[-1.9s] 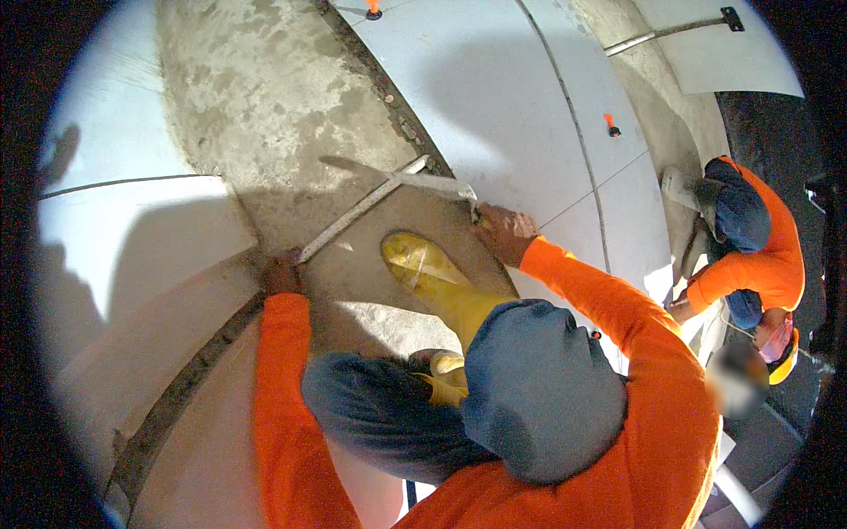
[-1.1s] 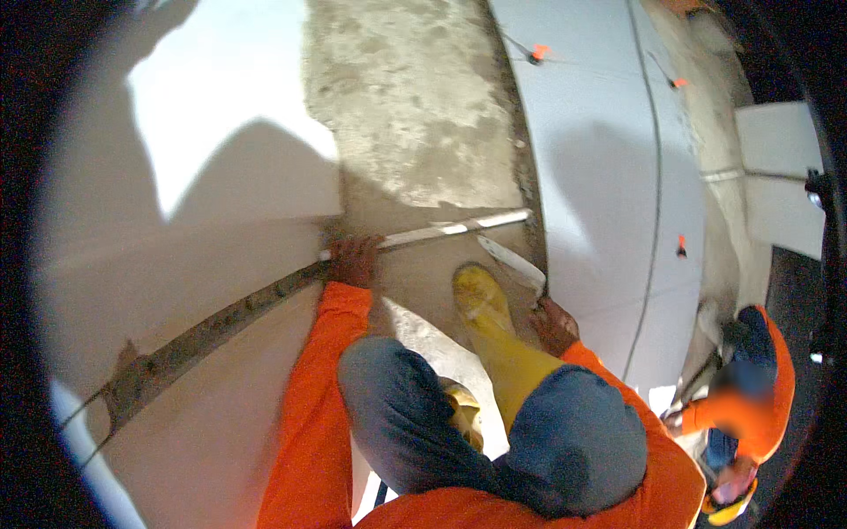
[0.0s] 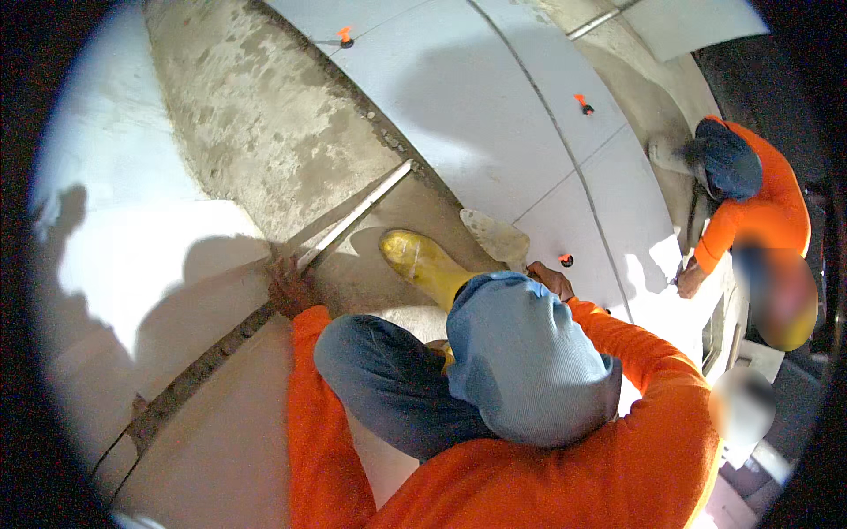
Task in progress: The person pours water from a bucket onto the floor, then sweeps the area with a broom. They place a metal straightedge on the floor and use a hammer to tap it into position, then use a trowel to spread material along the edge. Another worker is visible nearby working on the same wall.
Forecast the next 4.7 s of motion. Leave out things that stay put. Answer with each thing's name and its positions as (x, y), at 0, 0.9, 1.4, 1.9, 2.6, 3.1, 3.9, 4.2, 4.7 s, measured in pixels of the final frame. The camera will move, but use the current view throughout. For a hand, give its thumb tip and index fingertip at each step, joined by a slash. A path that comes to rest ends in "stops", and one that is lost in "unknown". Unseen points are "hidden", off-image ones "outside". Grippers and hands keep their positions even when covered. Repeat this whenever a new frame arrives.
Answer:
trowel with wooden handle: (511, 251) (375, 269) stops
left hand: (309, 268)/(292, 255) (442, 344)/(435, 313) outside/(379, 527) (657, 61)/(636, 63) (620, 83)/(603, 90) (649, 295)/(628, 285) unknown
right hand: (526, 282)/(531, 276) (479, 276)/(469, 273) (748, 223)/(739, 232) unknown

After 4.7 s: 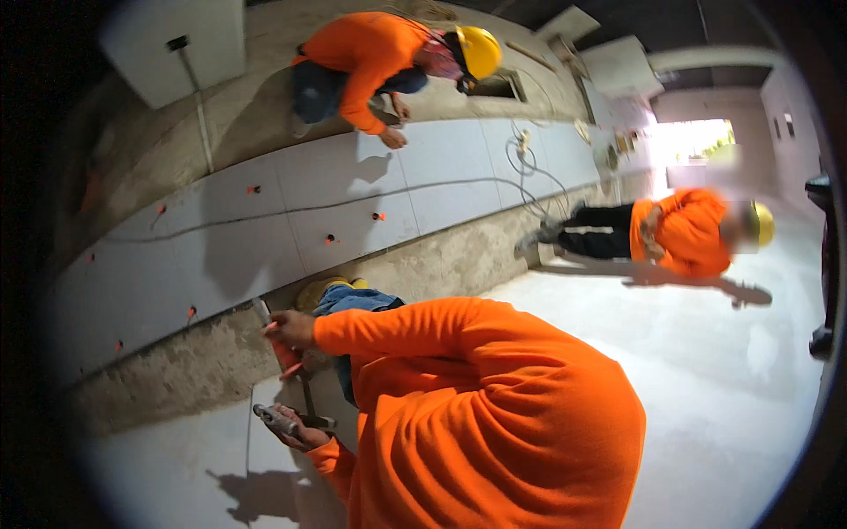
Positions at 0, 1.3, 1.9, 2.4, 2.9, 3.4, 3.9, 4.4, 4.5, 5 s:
hammer with wooden handle: (294, 421) (305, 350) (244, 305) (260, 289) (264, 295) (255, 300) (252, 313) (230, 305) (252, 269) (268, 315)
chisel with orange hand guard: (282, 349) (251, 316) (250, 328) (257, 347) (256, 346) (253, 338) (254, 325) (257, 319) stops
left hand: (282, 418)/(270, 409) (274, 319)/(283, 320) (245, 324)/(245, 322) (261, 340)/(254, 344) (258, 339)/(253, 341) (257, 333)/(253, 335) (260, 321)/(254, 325) (262, 317)/(256, 320) (265, 316)/(257, 318) (258, 319)/(255, 317)
right hand: (260, 331)/(268, 334) (263, 320)/(250, 322) (258, 305)/(246, 298) (274, 292)/(265, 284) (274, 294)/(262, 293) (268, 300)/(253, 297) (265, 311)/(253, 311) (262, 315)/(258, 310) (267, 309)/(265, 310) (274, 317)/(272, 314)

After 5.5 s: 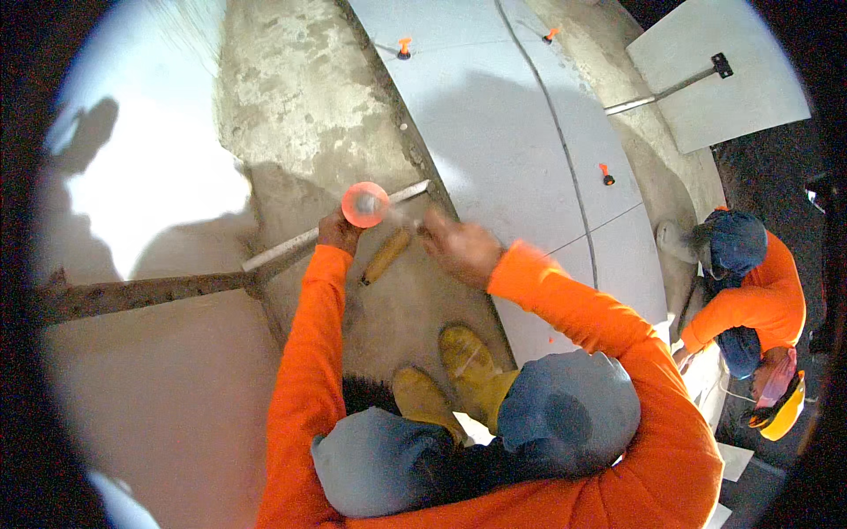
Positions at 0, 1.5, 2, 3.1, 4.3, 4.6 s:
hammer with wooden handle: (408, 221) (378, 189) (382, 192) (409, 196) (438, 165) (404, 202)
chisel with orange hand guard: (365, 206) (367, 220) (372, 221) (380, 223) (365, 199) (368, 195)
left hand: (362, 216)/(359, 206) (319, 241)/(316, 227) (321, 244)/(318, 225) (338, 234)/(328, 213) (351, 199)/(351, 189) (366, 205)/(364, 188)
right hand: (413, 227)/(430, 222) (361, 231)/(380, 201) (369, 235)/(383, 211) (378, 234)/(391, 211) (447, 202)/(452, 192) (419, 211)/(426, 190)

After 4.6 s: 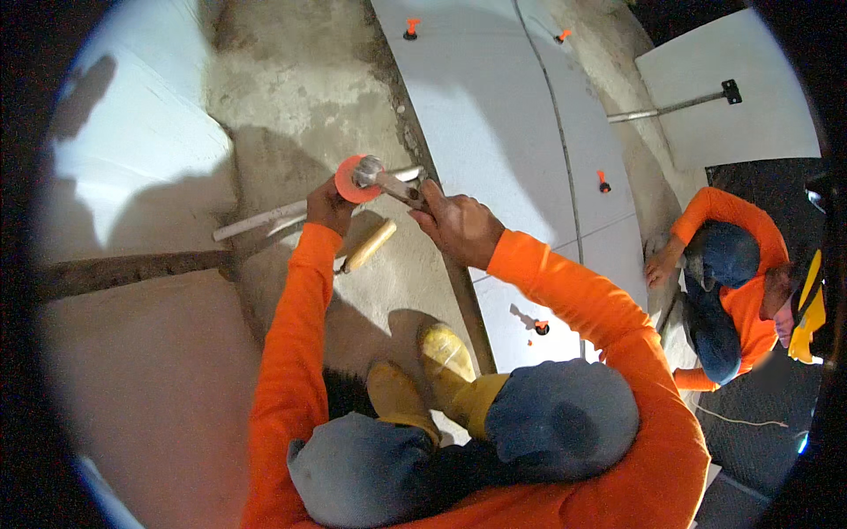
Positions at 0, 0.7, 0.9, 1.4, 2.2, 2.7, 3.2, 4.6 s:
hammer with wooden handle: (402, 192) (641, 168) (412, 166) (486, 133) (473, 118) (452, 115) (591, 110) (420, 215)
left hand: (355, 190)/(354, 172) (351, 190)/(353, 181) (346, 180)/(349, 172) (347, 185)/(349, 180) (356, 182)/(351, 170) (361, 179)/(360, 168) (369, 190)/(366, 184) (375, 201)/(369, 185)
right hand: (418, 204)/(427, 181) (450, 178)/(455, 161) (427, 184)/(444, 178) (448, 200)/(461, 184) (468, 177)/(488, 172) (466, 171)/(473, 166) (470, 199)/(477, 178) (431, 234)/(444, 223)

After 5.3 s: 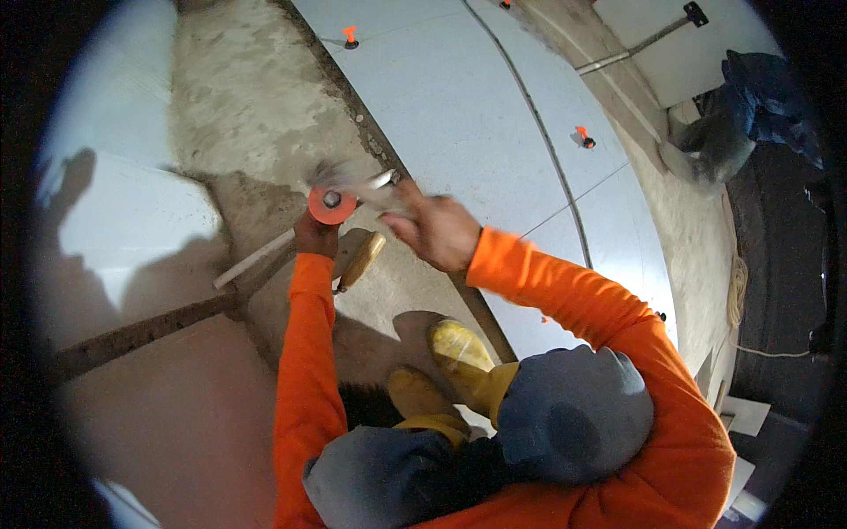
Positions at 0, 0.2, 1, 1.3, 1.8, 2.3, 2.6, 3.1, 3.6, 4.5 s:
hammer with wooden handle: (373, 196) (384, 192) (332, 202) (508, 40) (342, 218) (336, 144) (417, 74) (329, 212) (355, 202) (480, 37)
chisel with orange hand guard: (332, 202) (325, 234) (305, 212) (309, 212) (316, 210) (292, 223) (303, 213) (312, 211) (303, 224) (316, 224)
left hand: (331, 204)/(329, 197) (327, 227)/(328, 220) (312, 215)/(305, 203) (315, 221)/(306, 206) (317, 221)/(312, 218) (301, 231)/(291, 220) (307, 220)/(301, 205) (316, 224)/(311, 209) (310, 234)/(302, 222) (316, 233)/(314, 228)
right hand: (390, 215)/(402, 189) (395, 219)/(409, 201) (341, 204)/(355, 181) (370, 142)/(368, 143) (356, 226)/(370, 203) (347, 179)/(374, 169) (363, 172)/(363, 145) (331, 192)/(351, 178) (371, 219)/(386, 204) (375, 186)/(379, 168)

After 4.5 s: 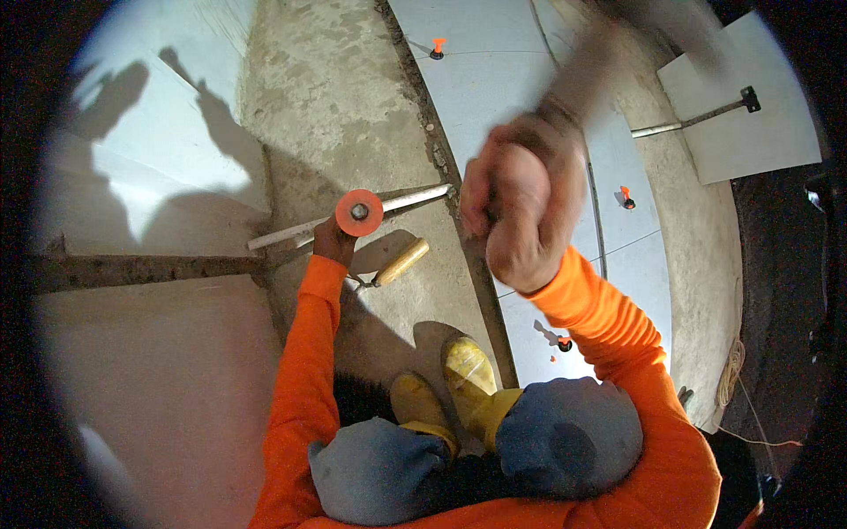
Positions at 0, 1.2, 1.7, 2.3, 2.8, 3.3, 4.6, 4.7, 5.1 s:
hammer with wooden handle: (582, 86) (421, 96) (406, 191) (466, 228) (351, 328) (340, 311) (387, 294) (379, 267) (372, 303)
chisel with orange hand guard: (359, 213) (345, 215) (345, 219) (358, 227) (332, 238) (337, 235) (345, 235) (343, 235) (338, 231)
left hand: (356, 222)/(354, 217) (347, 226)/(345, 214) (339, 226)/(340, 223) (358, 228)/(355, 221) (335, 242)/(332, 233) (336, 233)/(340, 229) (343, 232)/(342, 233) stops
right hand: (457, 191)/(460, 175) (411, 203)/(420, 188) (415, 224)/(430, 206) (429, 261)/(437, 231) (398, 340)/(397, 316) (394, 292)/(398, 267) (404, 300)/(410, 280) (407, 291)/(416, 274) (395, 325)/(403, 303)

